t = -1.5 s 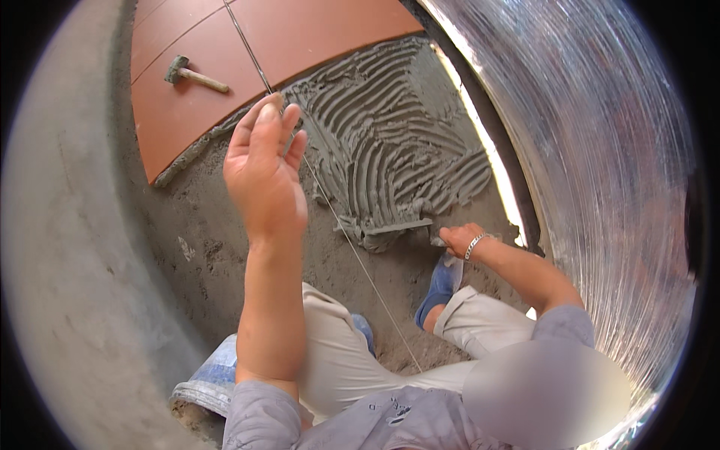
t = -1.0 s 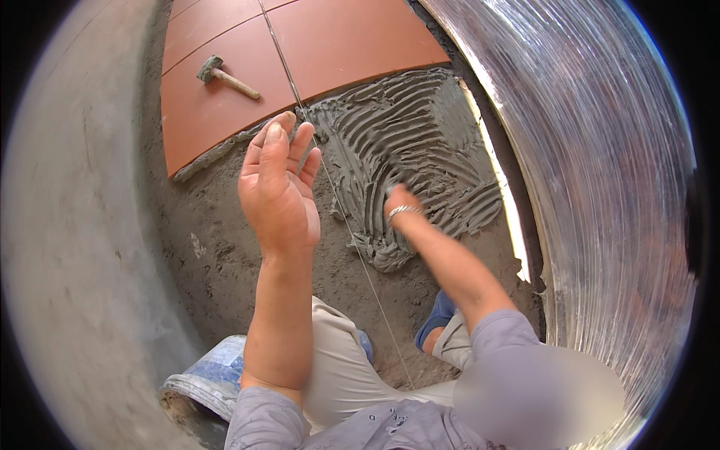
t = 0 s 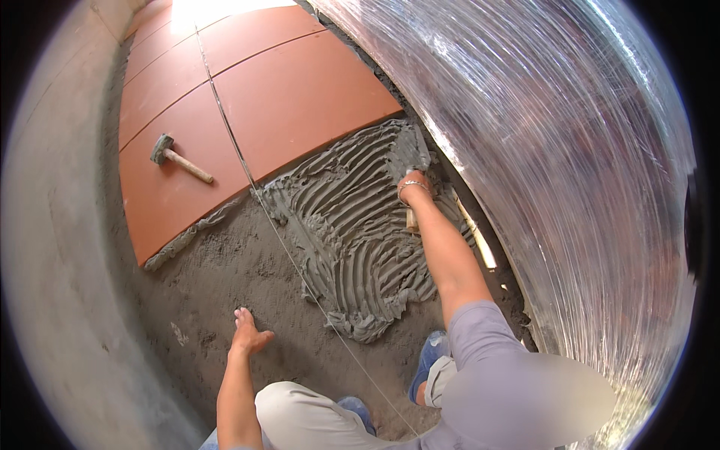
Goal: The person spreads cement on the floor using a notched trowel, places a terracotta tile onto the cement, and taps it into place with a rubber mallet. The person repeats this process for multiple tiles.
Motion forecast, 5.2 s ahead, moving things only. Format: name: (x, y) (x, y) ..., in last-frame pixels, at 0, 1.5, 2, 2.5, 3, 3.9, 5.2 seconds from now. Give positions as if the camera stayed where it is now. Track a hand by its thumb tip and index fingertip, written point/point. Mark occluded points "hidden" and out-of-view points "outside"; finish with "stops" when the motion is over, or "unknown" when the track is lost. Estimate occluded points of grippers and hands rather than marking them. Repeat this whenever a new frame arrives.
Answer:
notched trowel with wooden handle: (409, 163) (336, 196) (315, 209) (335, 213) (371, 274) (390, 340) (384, 321)
right hand: (405, 185)/(414, 181) (349, 232)/(355, 226) (330, 240)/(338, 232) (375, 224)/(375, 221) (412, 279)/(410, 276) (402, 373)/(414, 365) (384, 356)/(396, 353)

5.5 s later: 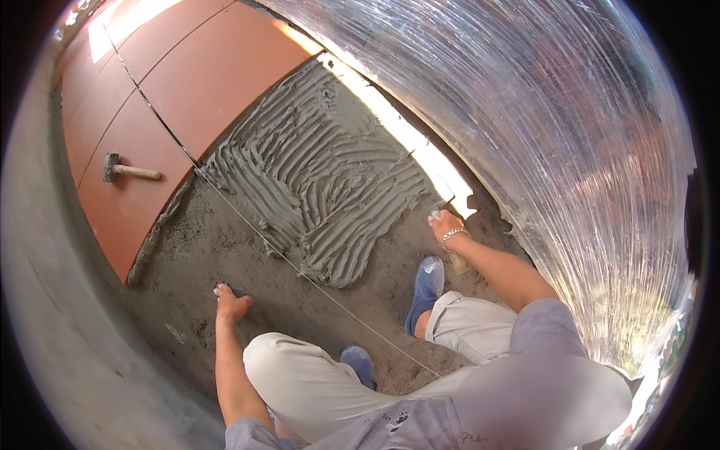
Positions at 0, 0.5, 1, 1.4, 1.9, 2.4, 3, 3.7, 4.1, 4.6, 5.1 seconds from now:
notched trowel with wooden handle: (436, 202) (364, 183) (337, 179) (302, 218) (258, 189) (296, 135) (328, 78) (413, 145) (431, 173) (439, 189) (438, 188)
right hand: (425, 219)/(436, 221) (359, 204)/(372, 207) (336, 210)/(348, 209) (314, 236)/(329, 232) (270, 211)/(286, 209) (305, 159)/(319, 162) (306, 91)/(303, 101) (380, 145)/(375, 158) (405, 181)/(405, 197) (417, 204)/(427, 208) (419, 213)/(431, 214)

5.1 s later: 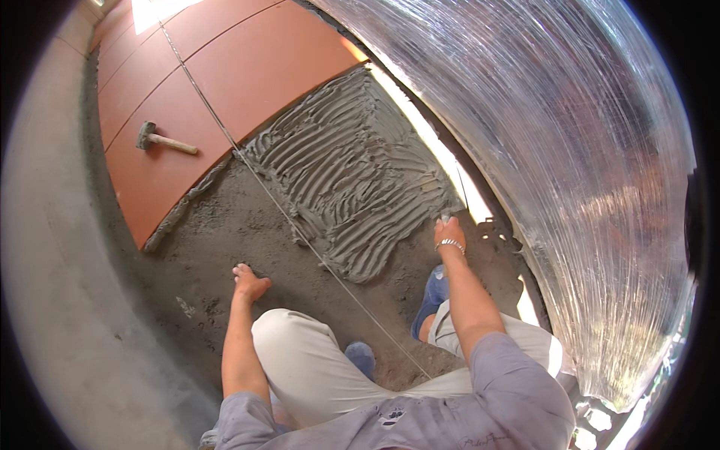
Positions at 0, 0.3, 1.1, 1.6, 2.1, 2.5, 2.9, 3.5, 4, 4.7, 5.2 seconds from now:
notched trowel with wooden handle: (458, 202) (462, 218) (474, 240) (473, 254) stops
right hand: (438, 224)/(448, 227) (444, 228)/(454, 231) (473, 256)/(480, 252) (519, 268)/(519, 268) (576, 313)/(575, 308) (596, 304)/(590, 304) (569, 369)/(575, 356) (547, 438)/(547, 428) outside outside outside

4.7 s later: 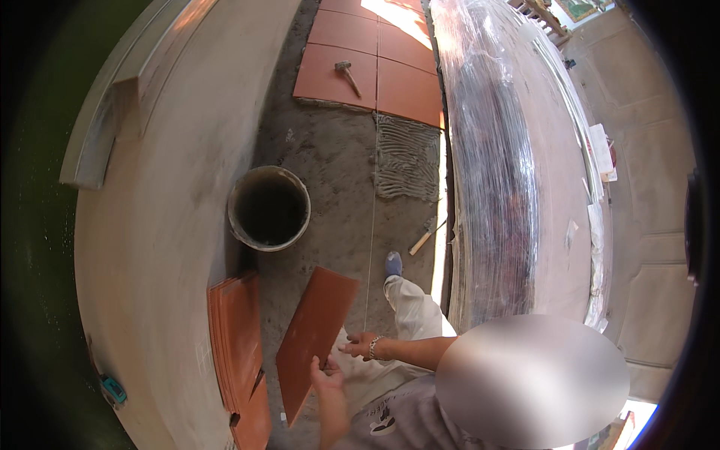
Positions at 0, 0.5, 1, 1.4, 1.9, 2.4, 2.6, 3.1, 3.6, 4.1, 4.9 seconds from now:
square terracotta tile: (313, 335) (416, 220) (437, 131) (407, 148) (393, 151) (409, 156) (411, 157) (412, 156) (410, 157) (411, 159) (405, 162)
left hand: (313, 355)/(315, 352) (396, 261)/(398, 259) (355, 151)/(354, 158) (319, 145)/(319, 159) (343, 134)/(342, 143) (375, 139)/(374, 148) (379, 140)/(378, 149) (377, 143)/(376, 152) (375, 142)/(374, 152) (375, 142)/(373, 151) (392, 121)/(383, 124)
right hand: (339, 344)/(348, 342) (426, 233)/(420, 234) (450, 167)/(445, 168) (445, 174)/(438, 173) (422, 199)/(418, 197) (433, 203)/(431, 201) (438, 203)/(435, 201) (438, 198)/(436, 197) (435, 199)/(434, 198) (434, 200)/(432, 200) (444, 201)/(442, 204)

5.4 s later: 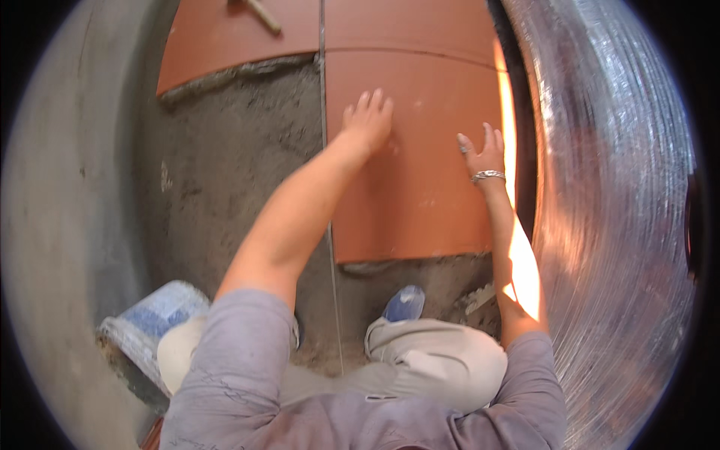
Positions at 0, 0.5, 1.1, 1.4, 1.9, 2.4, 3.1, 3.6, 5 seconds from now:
rubber mallet with wooden handle: (254, 8) (254, 8) (254, 8) (245, 4) outside (486, 91) (475, 113) (482, 145) (480, 181)
left hand: (390, 148)/(387, 98) (385, 174)/(380, 112) (285, 38)/(276, 22) (270, 36)/(263, 31) (358, 55)/(356, 48) (418, 164)/(427, 116) (422, 176)/(428, 115) (425, 176)/(430, 115) unknown
right hand: (459, 138)/(492, 125) (428, 109)/(456, 88) (425, 127)/(446, 105) (425, 128)/(447, 105) (426, 119)/(445, 103) (470, 135)/(471, 144) (470, 152)/(465, 168) (483, 178)/(478, 192) (473, 214)/(473, 225)

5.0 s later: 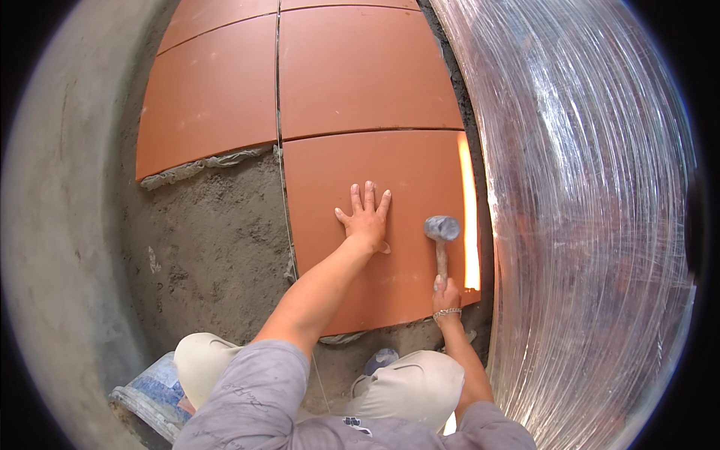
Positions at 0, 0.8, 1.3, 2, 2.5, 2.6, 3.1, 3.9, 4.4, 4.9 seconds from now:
rubber mallet with wooden handle: (441, 247) (442, 258) (439, 251) (435, 262) (416, 261) (427, 257) (423, 259) (453, 259) (435, 263) (439, 262)
right hand: (439, 275)/(441, 284) (449, 286)/(451, 298) (447, 273)/(449, 287) (442, 275)/(438, 286) (434, 279)/(436, 293) (440, 280)/(437, 293) (436, 280)/(436, 291) (443, 281)/(438, 289) (440, 282)/(440, 294) (440, 285)/(440, 297)

